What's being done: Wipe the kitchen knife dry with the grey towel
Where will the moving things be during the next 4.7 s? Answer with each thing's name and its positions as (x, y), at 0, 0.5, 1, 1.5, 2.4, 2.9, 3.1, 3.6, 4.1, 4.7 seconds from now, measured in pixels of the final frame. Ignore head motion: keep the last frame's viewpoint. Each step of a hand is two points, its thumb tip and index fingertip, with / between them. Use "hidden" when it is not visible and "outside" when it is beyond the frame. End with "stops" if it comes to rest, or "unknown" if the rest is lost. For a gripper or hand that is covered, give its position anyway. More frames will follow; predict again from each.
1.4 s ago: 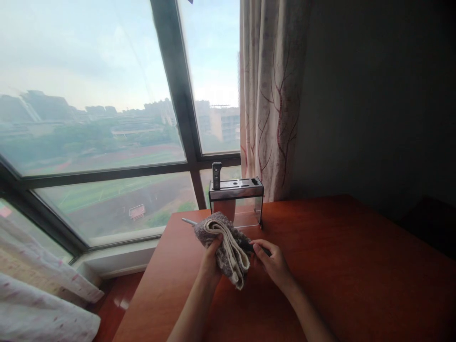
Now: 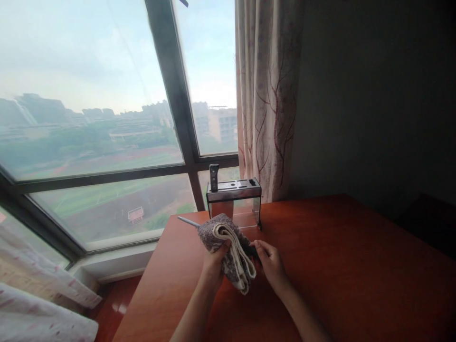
folded grey towel: (228, 247) (221, 244) (208, 243) (225, 245) (205, 241) (202, 240) (199, 240) (205, 247) (205, 256) (203, 244)
black-handled sharpening steel: (244, 246) (238, 242) (235, 242) (240, 244) (233, 238) (238, 235) (238, 235) (248, 234) (248, 237) (246, 232)
left hand: (230, 242)/(227, 235) (222, 237)/(218, 231) (208, 234)/(206, 229) (229, 245)/(223, 233) (204, 232)/(201, 227) (200, 231)/(195, 227) (198, 232)/(194, 228) (204, 240)/(200, 233) (198, 239)/(204, 239) (198, 234)/(197, 230)
right hand: (256, 242)/(249, 250) (250, 251)/(244, 245) (256, 248)/(250, 242) (258, 242)/(251, 257) (257, 246)/(252, 238) (277, 233)/(268, 234) (276, 233)/(270, 232) (291, 230)/(286, 226) (290, 228)/(285, 228) (285, 229)/(284, 226)

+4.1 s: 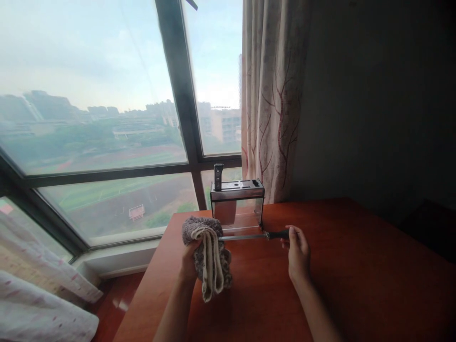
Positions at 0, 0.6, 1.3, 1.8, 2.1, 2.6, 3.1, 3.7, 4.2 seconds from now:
folded grey towel: (208, 254) (206, 242) (202, 240) (219, 239) (228, 243) (195, 237) (196, 236) (200, 237) (216, 240)
black-handled sharpening steel: (251, 237) (248, 232) (246, 230) (242, 233) (244, 239) (234, 241) (234, 237) (235, 239) (239, 242)
left hand: (202, 236)/(207, 237) (202, 232)/(200, 228) (195, 229)/(197, 225) (216, 231)/(217, 227) (223, 235)/(226, 231) (190, 229)/(189, 223) (191, 228)/(191, 223) (195, 229)/(197, 225) (212, 232)/(214, 228)
right hand: (292, 229)/(287, 228) (288, 229)/(286, 226) (283, 231)/(282, 227) (266, 241)/(264, 234) (257, 247)/(254, 240) (259, 249)/(256, 242) (263, 242)/(259, 237) (262, 241)/(256, 241) (256, 245)/(248, 247)

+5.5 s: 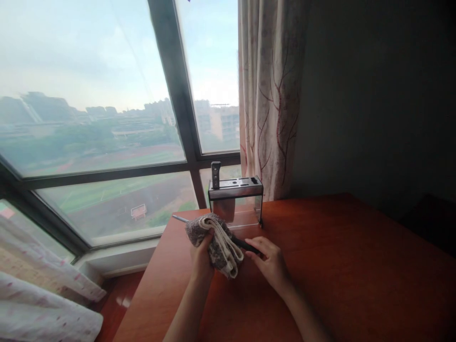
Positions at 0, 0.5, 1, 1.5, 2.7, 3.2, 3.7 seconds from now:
folded grey towel: (217, 242) (197, 237) (193, 236) (193, 235) (225, 242) (230, 243) hidden
black-handled sharpening steel: (236, 240) (232, 235) (233, 234) (233, 234) (242, 239) (245, 240) (245, 248)
left hand: (214, 231)/(211, 227) (193, 227)/(189, 223) (186, 226)/(185, 222) (186, 225)/(187, 221) (222, 232)/(222, 228) (229, 236)/(225, 229) unknown
right hand: (248, 252)/(244, 242) (260, 244)/(257, 235) (271, 233)/(266, 240) (266, 237)/(263, 236) (258, 244)/(255, 246) (255, 246)/(253, 240) (248, 255)/(245, 247)

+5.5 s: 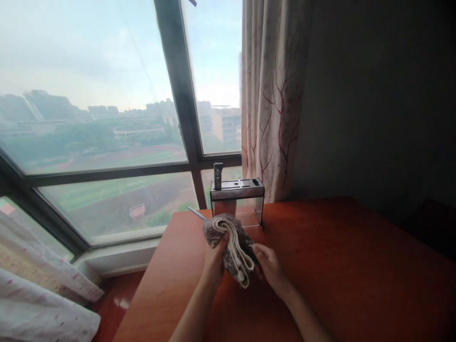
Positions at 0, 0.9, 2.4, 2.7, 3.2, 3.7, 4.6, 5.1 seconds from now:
folded grey towel: (229, 245) (229, 245) (232, 250) (234, 253) (232, 251) (214, 241) (210, 241) (172, 241)
black-handled sharpening steel: (249, 248) (246, 239) (247, 250) (247, 249) (245, 245) (240, 250) (234, 257) (221, 256)
left hand: (228, 235)/(226, 229) (227, 236)/(228, 230) (228, 239)/(233, 237) (232, 249)/(229, 240) (229, 241)/(233, 239) (209, 230)/(211, 227) (203, 232)/(205, 226) (157, 237)/(162, 228)
right hand: (254, 246)/(248, 258) (265, 243)/(254, 242) (257, 244)/(247, 255) (259, 242)/(253, 257) (255, 248)/(247, 245) (250, 261)/(243, 251) (244, 263)/(237, 262) (249, 264)/(242, 266)

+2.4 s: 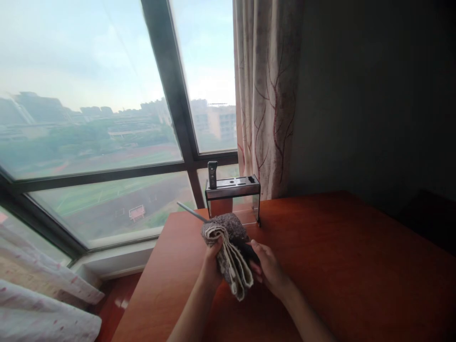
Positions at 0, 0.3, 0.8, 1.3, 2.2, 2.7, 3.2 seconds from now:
folded grey towel: (228, 249) (230, 252) (229, 250) (211, 240) (206, 240) (168, 242) (203, 239)
black-handled sharpening steel: (244, 248) (244, 247) (241, 243) (236, 249) (230, 255) (217, 255) (229, 255)
left hand: (224, 238)/(229, 236) (228, 247)/(226, 238) (226, 239)/(229, 237) (205, 229)/(207, 227) (199, 232)/(201, 226) (153, 239)/(157, 230) (193, 232)/(195, 224)
right hand: (253, 242)/(243, 253) (255, 240)/(249, 254) (252, 246)/(244, 242) (246, 258)/(240, 249) (241, 261)/(234, 260) (246, 262)/(239, 264) (240, 261)/(233, 257)

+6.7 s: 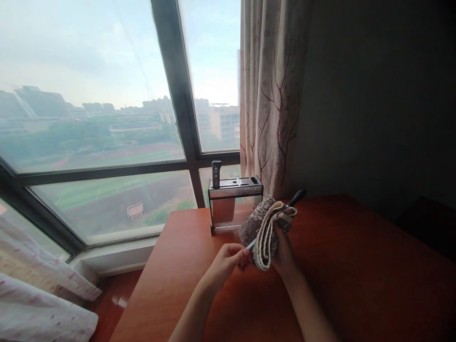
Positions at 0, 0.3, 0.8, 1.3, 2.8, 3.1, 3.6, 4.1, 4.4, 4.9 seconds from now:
black-handled sharpening steel: (287, 206) (252, 224) (261, 226) (266, 226) (280, 209) (276, 206) (274, 205) (260, 230) (262, 229) (274, 205)
left hand: (250, 250)/(252, 265) (231, 235)/(235, 250) (238, 249)/(242, 260) (250, 259)/(247, 268) (244, 250)/(243, 262) (243, 249)/(242, 264) (244, 249)/(244, 263) (245, 251)/(244, 264) (245, 252)/(244, 266) (247, 251)/(247, 263)
right hand: (274, 223)/(267, 224) (269, 224)/(267, 220) (280, 221)/(270, 220) (272, 226)/(268, 223) (269, 226)/(266, 221) (258, 233)/(260, 231) (260, 231)/(261, 230) (272, 229)/(263, 231) (272, 230)/(264, 232) (261, 230)/(262, 227)

